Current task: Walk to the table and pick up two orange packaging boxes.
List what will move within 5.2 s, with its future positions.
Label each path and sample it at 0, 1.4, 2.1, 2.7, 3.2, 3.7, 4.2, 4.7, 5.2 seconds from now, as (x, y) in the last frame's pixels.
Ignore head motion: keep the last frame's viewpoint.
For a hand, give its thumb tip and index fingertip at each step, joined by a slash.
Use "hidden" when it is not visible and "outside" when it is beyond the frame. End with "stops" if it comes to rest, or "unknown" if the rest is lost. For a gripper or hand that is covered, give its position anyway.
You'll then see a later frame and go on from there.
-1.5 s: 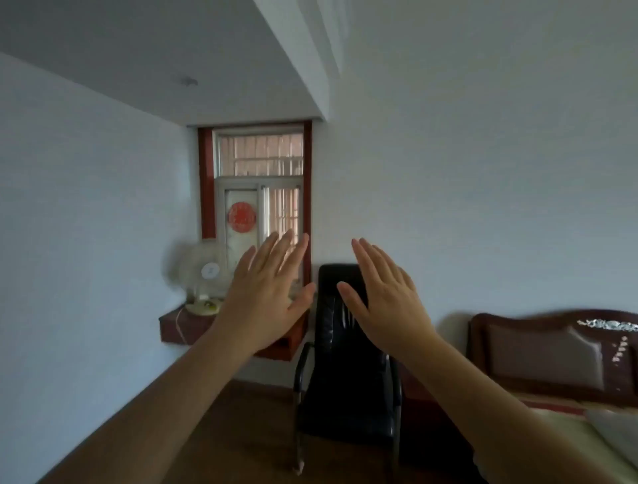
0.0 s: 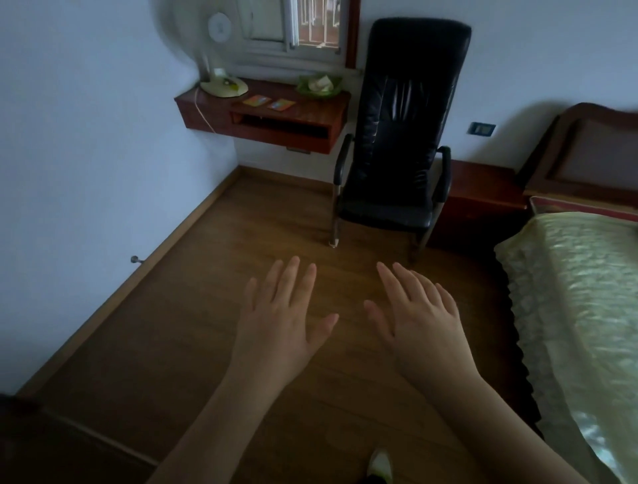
orange warming patch packet: (256, 101) (256, 101) (256, 101) (256, 101) (256, 101) (256, 101) (258, 99) (261, 117) (261, 117)
left hand: (337, 310)/(312, 258) (262, 143)/(255, 132) (281, 103)/(272, 96) (265, 97)/(258, 93) (253, 75)/(250, 74) (264, 77)/(263, 78) (265, 90)/(262, 89) (253, 101)/(247, 101) (254, 102)/(248, 102)
right hand: (366, 301)/(381, 260) (268, 142)/(273, 128) (292, 100)/(294, 96) (282, 93)/(283, 90) (266, 81)/(270, 80) (279, 89)/(282, 92) (283, 95)/(287, 99) (285, 104)/(300, 112) (283, 103)/(291, 110)

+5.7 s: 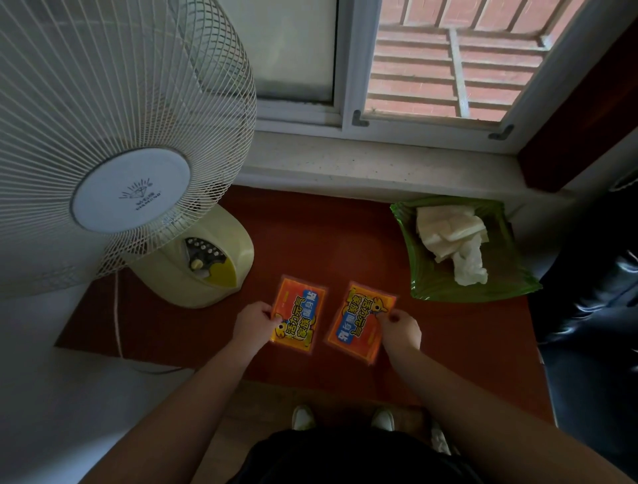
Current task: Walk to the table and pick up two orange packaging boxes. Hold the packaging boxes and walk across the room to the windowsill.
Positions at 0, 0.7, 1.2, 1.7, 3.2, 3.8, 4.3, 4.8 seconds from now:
orange warming patch packet: (298, 314) (287, 322) (283, 325) (289, 325) (416, 373) outside outside outside
orange warming patch packet: (360, 321) (369, 326) (368, 339) (381, 348) (501, 464) outside outside hidden
left hand: (282, 317)/(276, 316) (266, 338)/(272, 313) (257, 325)/(274, 299) (285, 302)/(296, 293) (423, 377)/(433, 368) outside outside unknown
right hand: (381, 312)/(385, 314) (368, 320)/(369, 317) (369, 331)/(369, 329) (380, 339)/(380, 338) (523, 472)/(518, 460) outside outside unknown

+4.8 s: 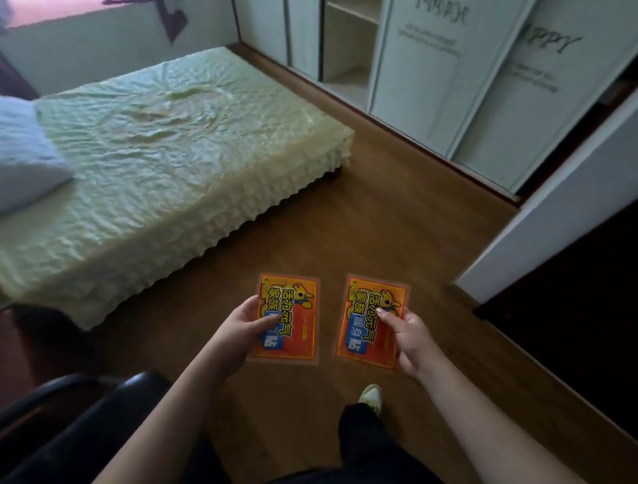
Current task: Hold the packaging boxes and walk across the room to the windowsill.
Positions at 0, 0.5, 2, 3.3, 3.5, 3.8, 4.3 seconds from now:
orange warming patch packet: (286, 318) (375, 201) (402, 71) (380, 21) (379, 13) (374, 5) outside
orange warming patch packet: (372, 322) (440, 222) (442, 77) (404, 24) (403, 15) (396, 4) outside
left hand: (282, 316)/(280, 301) (372, 196)/(367, 192) (399, 67)/(398, 68) (376, 18)/(376, 18) (376, 11)/(375, 11) (372, 2)/(370, 2) outside
right hand: (377, 312)/(376, 307) (447, 213)/(442, 212) (446, 70)/(443, 71) (406, 18)/(403, 20) (404, 10)/(401, 12) outside/(395, 1) outside

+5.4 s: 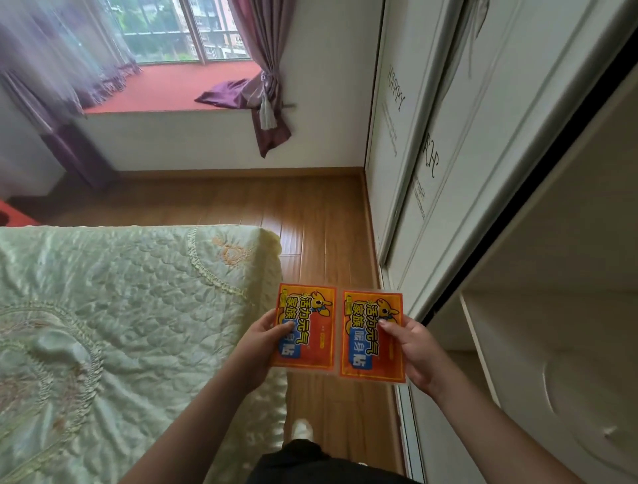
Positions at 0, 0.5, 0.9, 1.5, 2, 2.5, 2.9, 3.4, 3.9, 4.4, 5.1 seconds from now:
orange warming patch packet: (305, 327) (281, 232) (278, 187) (285, 131) (262, 111) (240, 95) (222, 80) (190, 85) (145, 83) (120, 74) (89, 74)
orange warming patch packet: (373, 335) (332, 235) (322, 192) (321, 136) (293, 110) (267, 90) (248, 75) (212, 76) (166, 71) (141, 65) (114, 68)
left hand: (296, 326)/(297, 313) (274, 229)/(276, 223) (271, 185)/(273, 181) (279, 127)/(279, 127) (258, 108)/(259, 111) (236, 91)/(236, 95) (218, 78)/(218, 79) (185, 83)/(185, 85) (139, 81)/(140, 85) (114, 71)/(114, 75) (84, 73)/(85, 74)
right hand: (379, 323)/(373, 317) (337, 225)/(334, 222) (325, 183)/(324, 183) (323, 128)/(321, 130) (294, 105)/(293, 106) (267, 83)/(266, 87) (248, 68)/(247, 72) (210, 71)/(209, 74) (164, 67)/(163, 69) (138, 60)/(138, 64) (112, 64)/(113, 67)

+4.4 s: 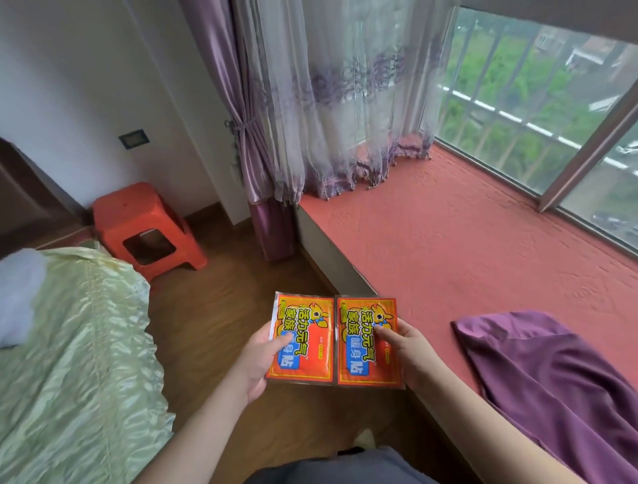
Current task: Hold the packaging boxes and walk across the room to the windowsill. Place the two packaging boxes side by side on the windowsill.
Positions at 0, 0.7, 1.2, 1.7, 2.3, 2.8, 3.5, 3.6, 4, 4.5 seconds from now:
orange warming patch packet: (303, 339) (284, 247) (311, 217) (357, 215) (366, 230) (369, 239) stops
orange warming patch packet: (368, 341) (335, 255) (350, 240) (396, 243) (391, 258) stops
left hand: (294, 333)/(294, 327) (278, 242)/(281, 238) (306, 209)/(311, 209) (353, 209)/(357, 209) (363, 224)/(362, 223) (363, 234)/(364, 232) stops
right hand: (373, 325)/(369, 323) (340, 245)/(339, 244) (358, 234)/(358, 232) (406, 239)/(405, 237) (399, 255)/(399, 257) (396, 257)/(397, 259) (400, 266)/(404, 266) stops

